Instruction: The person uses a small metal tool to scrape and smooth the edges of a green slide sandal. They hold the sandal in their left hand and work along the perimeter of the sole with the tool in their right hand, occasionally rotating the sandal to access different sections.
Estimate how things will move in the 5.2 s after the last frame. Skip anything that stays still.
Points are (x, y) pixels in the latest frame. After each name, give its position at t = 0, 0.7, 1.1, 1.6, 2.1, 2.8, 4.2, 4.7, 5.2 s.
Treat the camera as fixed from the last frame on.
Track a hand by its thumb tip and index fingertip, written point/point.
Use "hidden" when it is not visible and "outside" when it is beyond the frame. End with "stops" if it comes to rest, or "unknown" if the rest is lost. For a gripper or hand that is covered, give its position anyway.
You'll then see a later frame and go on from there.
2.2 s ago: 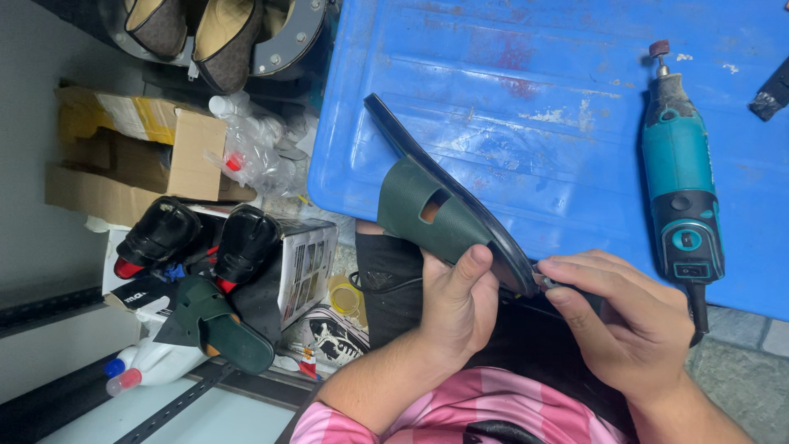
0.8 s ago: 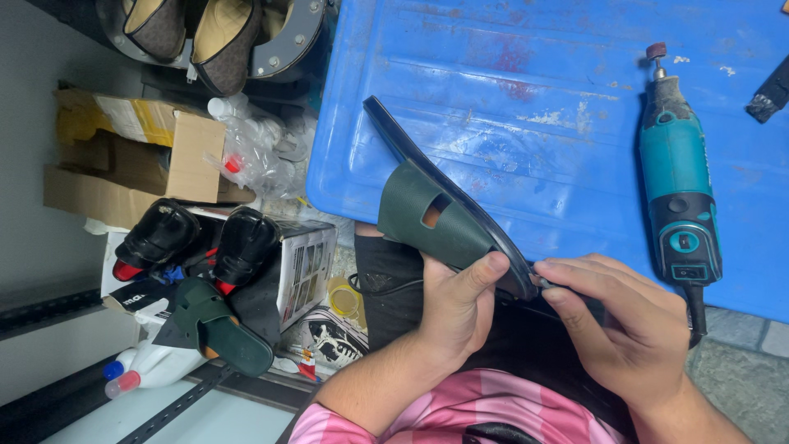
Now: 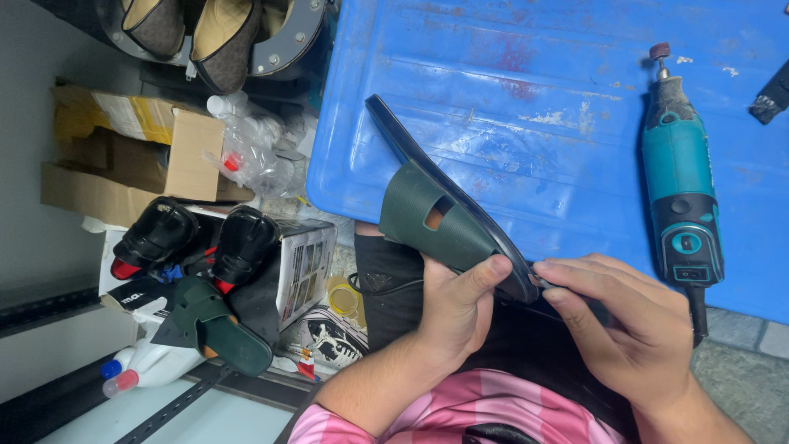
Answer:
left hand: (504, 262)/(477, 222) (504, 265)/(477, 225) (506, 273)/(480, 236) (511, 284)/(484, 242) (514, 288)/(492, 248) (519, 296)/(492, 249) (525, 305)/(503, 268) (527, 309)/(504, 264) (527, 312)/(507, 269)

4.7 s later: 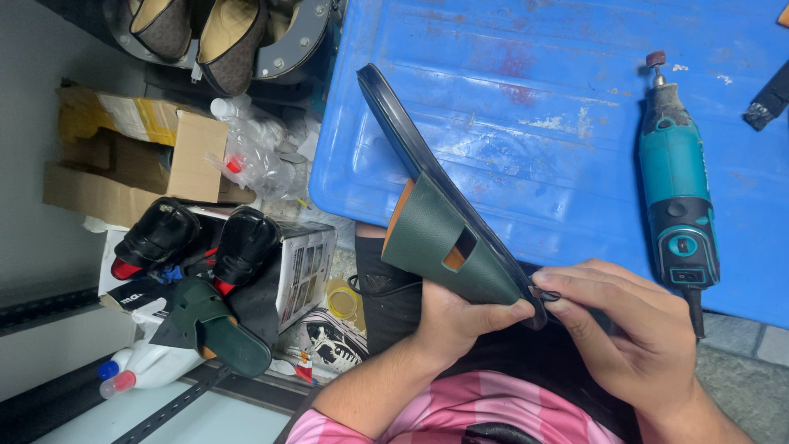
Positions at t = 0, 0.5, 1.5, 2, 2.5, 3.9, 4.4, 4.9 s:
green slide sandal with black sole: (450, 217) (452, 217) (458, 218) (459, 219) (461, 219) (464, 220) stops
left hand: (527, 311)/(505, 268) (528, 315)/(508, 272) (531, 319)/(514, 282) (530, 322)/(517, 288) (532, 323)/(523, 296) (534, 334)/(527, 300) (536, 338)/(525, 297) (539, 340)/(527, 299)

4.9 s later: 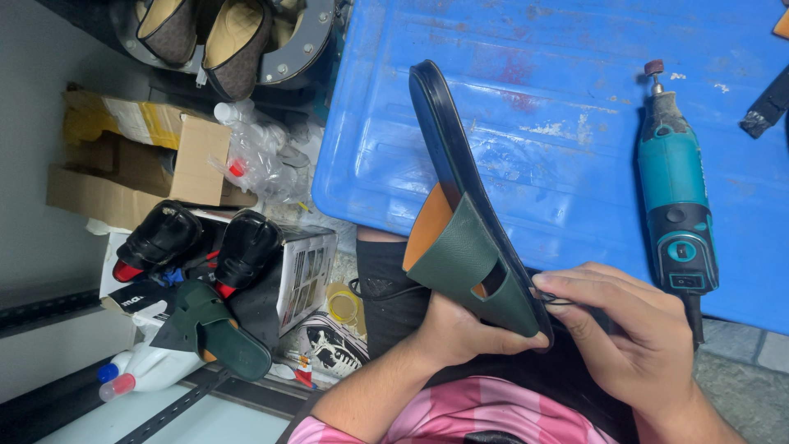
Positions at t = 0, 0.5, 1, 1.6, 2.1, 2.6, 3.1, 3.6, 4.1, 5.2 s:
green slide sandal with black sole: (469, 226) (471, 226) (473, 226) (478, 229) (468, 231) (471, 222) (464, 223) (450, 189) (488, 191) (514, 281)
slim gray metal utility knife: (589, 312) (591, 312) (596, 310) (598, 310) (578, 304) (554, 284) (559, 250) (576, 287) (609, 280) (776, 162)
left hand: (538, 344)/(526, 303) (540, 347)/(528, 303) (541, 346)/(529, 299) (543, 351)/(532, 304) (527, 353)/(514, 292) (510, 347)/(505, 259) (475, 340)/(504, 242) (488, 236)/(476, 198) (492, 275)/(383, 214) (491, 328)/(499, 233)
right hand: (555, 302)/(549, 277) (557, 301)/(550, 279) (559, 295)/(548, 275) (559, 295)/(550, 274) (542, 295)/(536, 271) (537, 281)/(523, 259) (553, 245)/(543, 218) (530, 286)/(551, 226) (557, 249)/(566, 237) (754, 180)/(758, 174)

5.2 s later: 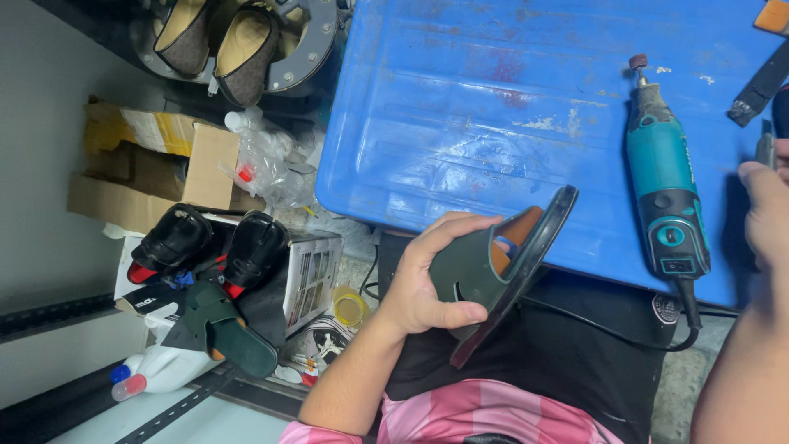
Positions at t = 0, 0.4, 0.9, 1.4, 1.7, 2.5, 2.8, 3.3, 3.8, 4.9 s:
green slide sandal with black sole: (503, 271) (513, 291) (508, 307) (508, 279) (512, 292) (513, 289) (513, 287) (506, 278) (503, 263) (474, 238)
slim gray metal utility knife: (766, 158) (727, 167) (732, 195) stops
left hand: (480, 316)/(489, 226) (463, 310)/(513, 242) (455, 287)/(558, 280) (459, 280)/(508, 234) (491, 299)/(533, 251) (494, 281)/(518, 235) (494, 273)/(517, 232) (488, 255)/(507, 223) (471, 227)/(515, 211) (432, 257)/(431, 203)
right hand: (746, 176)/(750, 170) (717, 181)/(736, 168) (587, 296)/(549, 212) (562, 297)/(555, 184) (589, 240)/(534, 194) (582, 240)/(555, 175) (568, 255)/(564, 168) (518, 282)/(566, 170) (526, 294)/(577, 167) (593, 280)/(605, 239)

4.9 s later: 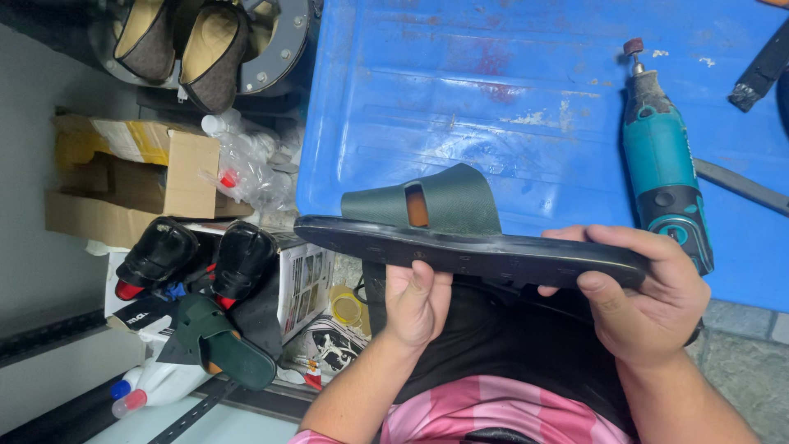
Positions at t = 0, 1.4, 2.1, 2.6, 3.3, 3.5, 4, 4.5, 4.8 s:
green slide sandal with black sole: (462, 241) (508, 301) (447, 339) (472, 327) (472, 327) (477, 326) (482, 330) stops
slim gray metal utility knife: (742, 186) (742, 186) (715, 176) (659, 215) (538, 297) (547, 308) stops
left hand: (420, 262)/(418, 203) (496, 374)/(479, 304) (496, 327)/(448, 238) (479, 308)/(461, 246) (473, 326)/(463, 253) (477, 311)/(460, 251) (479, 307)/(459, 249) (471, 318)/(461, 253) (473, 318)/(461, 254)
right hand: (587, 281)/(598, 237) (563, 236)/(543, 223) (694, 188)/(699, 167) (718, 238)/(738, 213) (522, 304)/(513, 270) (517, 296)/(539, 272) (509, 299)/(516, 282) (507, 305)/(504, 274) (507, 304)/(504, 275)

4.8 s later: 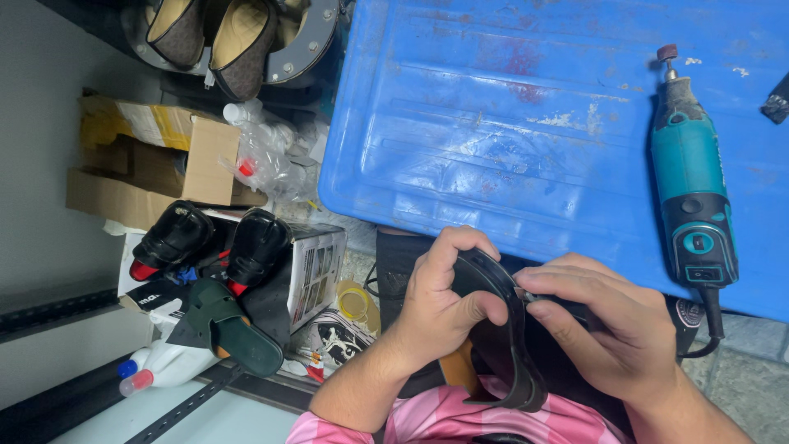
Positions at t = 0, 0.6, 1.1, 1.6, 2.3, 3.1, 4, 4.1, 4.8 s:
green slide sandal with black sole: (505, 333) (504, 333) (499, 335) (489, 335) (480, 339) (479, 336) (475, 340) stops
slim gray metal utility knife: (579, 312) (580, 312) (579, 312) (577, 313) (574, 314) (565, 321) (571, 322) (570, 322) (578, 325)
left hand: (500, 316)/(486, 253) (504, 321)/(490, 257) (507, 325)/(490, 261) (510, 331)/(488, 265) (516, 337)/(489, 275) (506, 331)/(483, 264) (515, 336)/(482, 272) (519, 342)/(487, 277) (522, 346)/(483, 286)
right hand: (531, 305)/(530, 276) (532, 305)/(530, 278) (533, 307)/(528, 279) (531, 307)/(526, 279) (534, 310)/(524, 281) (531, 314)/(525, 287) (534, 314)/(524, 291) (534, 314)/(524, 291) (544, 319)/(529, 299)

